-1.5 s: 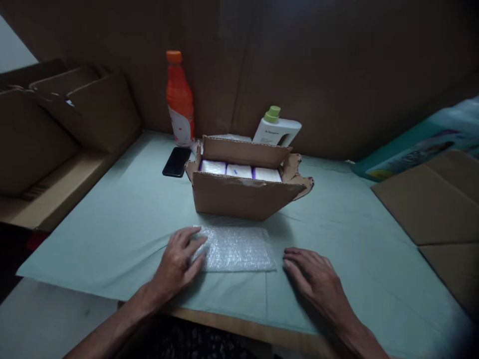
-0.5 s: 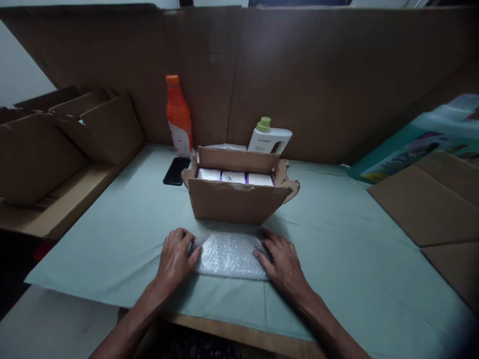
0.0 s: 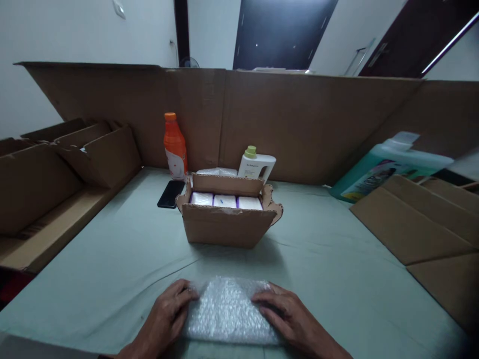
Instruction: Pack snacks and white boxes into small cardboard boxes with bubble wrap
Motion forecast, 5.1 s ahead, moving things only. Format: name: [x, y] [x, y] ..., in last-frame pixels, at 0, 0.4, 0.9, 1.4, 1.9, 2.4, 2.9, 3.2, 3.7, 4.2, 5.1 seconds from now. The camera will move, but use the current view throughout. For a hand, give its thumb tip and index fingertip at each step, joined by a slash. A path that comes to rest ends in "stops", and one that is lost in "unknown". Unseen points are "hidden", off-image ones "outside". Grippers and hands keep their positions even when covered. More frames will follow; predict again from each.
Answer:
small cardboard box with white and purple packs: [226, 215] [226, 215] [226, 215] [226, 215] [230, 212] [190, 230] [319, 242] [327, 236] [403, 225] [407, 223] [333, 195]
folded bubble wrap sheet: [228, 310] [238, 184] [228, 203] [231, 200] [229, 196] [194, 217] [320, 223] [330, 221] hidden hidden hidden
left hand: [184, 300]/[202, 296] [196, 188]/[203, 186] [192, 201]/[205, 202] [181, 194]/[185, 187] [204, 228]/[197, 207] [173, 252]/[162, 230] [268, 227]/[263, 207] [269, 234]/[262, 211] [256, 252]/[260, 244] [257, 255]/[261, 249] [264, 258]/[261, 250]
right hand: [265, 308]/[251, 300] [278, 190]/[265, 184] [267, 202]/[252, 203] [267, 191]/[267, 197] [254, 232]/[256, 220] [228, 258]/[233, 228] [334, 294]/[347, 259] [338, 276]/[365, 253] [387, 252]/[459, 258] [387, 248]/[439, 256] [291, 222]/[290, 215]

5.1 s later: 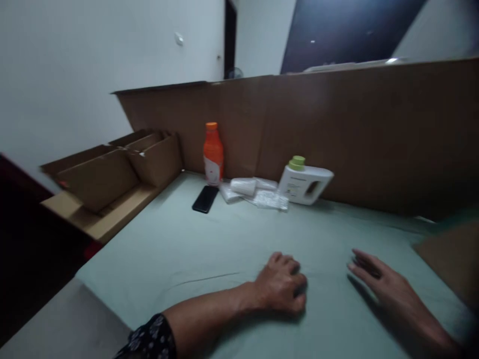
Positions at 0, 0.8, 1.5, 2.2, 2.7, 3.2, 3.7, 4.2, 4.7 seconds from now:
small cardboard box with white carton: [159, 160] [160, 155] [141, 237] [250, 240] [279, 250] [274, 244] [256, 242] [265, 218] [264, 216]
bubble wrap strip: [269, 200] [269, 200] [269, 200] [269, 200] [293, 194] [333, 184] [337, 326] [337, 326] [307, 313]
left hand: [307, 300]/[304, 288] [155, 158]/[153, 152] [84, 279]/[48, 252] [206, 272]/[207, 247] [220, 263]/[219, 239] [220, 265]/[221, 242] [216, 260]/[212, 237] [236, 238]/[232, 220] [230, 301]/[232, 271]
right hand: [355, 262]/[354, 252] [241, 245]/[239, 235] [219, 246]/[220, 231] [282, 283]/[274, 259] unknown

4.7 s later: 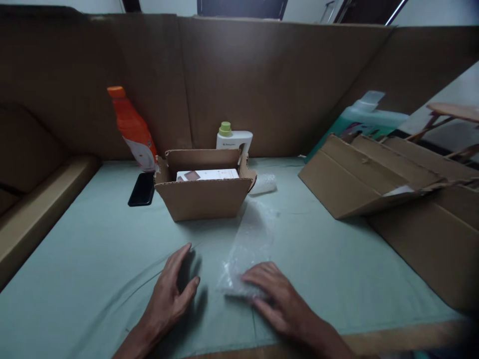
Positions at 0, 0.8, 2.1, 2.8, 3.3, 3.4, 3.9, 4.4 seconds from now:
bubble wrap strip: [249, 249] [238, 288] [206, 297] [205, 266] [205, 263] [204, 262] [202, 274] [207, 277]
left hand: [190, 275]/[188, 247] [194, 232]/[192, 213] outside/[189, 354] [184, 322]/[187, 291] [186, 300]/[192, 279] [187, 301]/[191, 278] [186, 306]/[190, 279] [187, 290]/[189, 269]
right hand: [252, 307]/[239, 283] [238, 203]/[234, 194] outside [218, 334]/[207, 325] [220, 315]/[210, 304] [218, 310]/[208, 302] [216, 317]/[207, 301] [214, 315]/[205, 297]

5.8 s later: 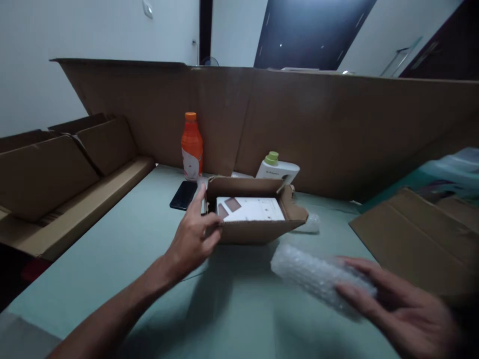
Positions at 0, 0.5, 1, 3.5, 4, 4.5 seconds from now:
small cardboard box with white carton: [251, 213] [229, 230] [223, 229] outside outside outside
bubble wrap strip: [318, 277] [207, 218] hidden outside hidden hidden
loosely rolled bubble wrap strip: [309, 223] [309, 223] [309, 223] [309, 223] [309, 223] [290, 220]
left hand: [214, 224]/[222, 223] [194, 249]/[205, 243] [195, 248]/[206, 240] outside outside unknown
right hand: [330, 282]/[323, 266] [215, 205]/[216, 209] unknown

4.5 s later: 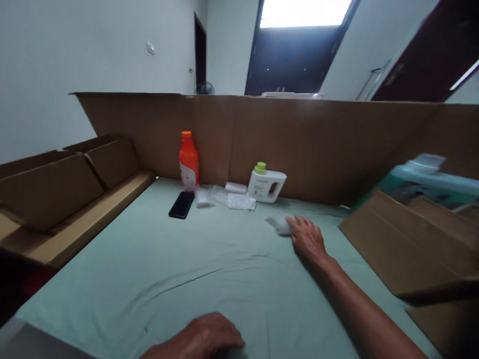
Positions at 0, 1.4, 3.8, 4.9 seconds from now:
loosely rolled bubble wrap strip: [281, 225] [208, 188] [154, 255] [198, 302]
small cardboard box with snacks: [49, 191] [88, 225] hidden [233, 210]
right hand: [295, 233]/[286, 223] [195, 247]/[190, 233] unknown

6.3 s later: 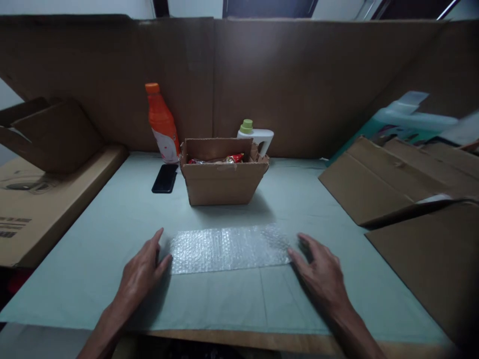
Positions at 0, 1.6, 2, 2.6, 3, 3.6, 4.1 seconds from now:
loosely rolled bubble wrap strip: [228, 248] [234, 290] [232, 281] [230, 253] [229, 256] [223, 257] [220, 265]
left hand: [164, 251]/[160, 228] [209, 246]/[222, 234] [205, 346]/[226, 311] [212, 279]/[214, 255] [212, 283]/[218, 264] [209, 277]/[213, 258] [206, 272]/[207, 254]
right hand: [293, 247]/[296, 237] outside/[250, 322] outside/[249, 319] [247, 305]/[232, 296] [254, 296]/[247, 281] [240, 294]/[232, 278] [233, 291]/[225, 275]

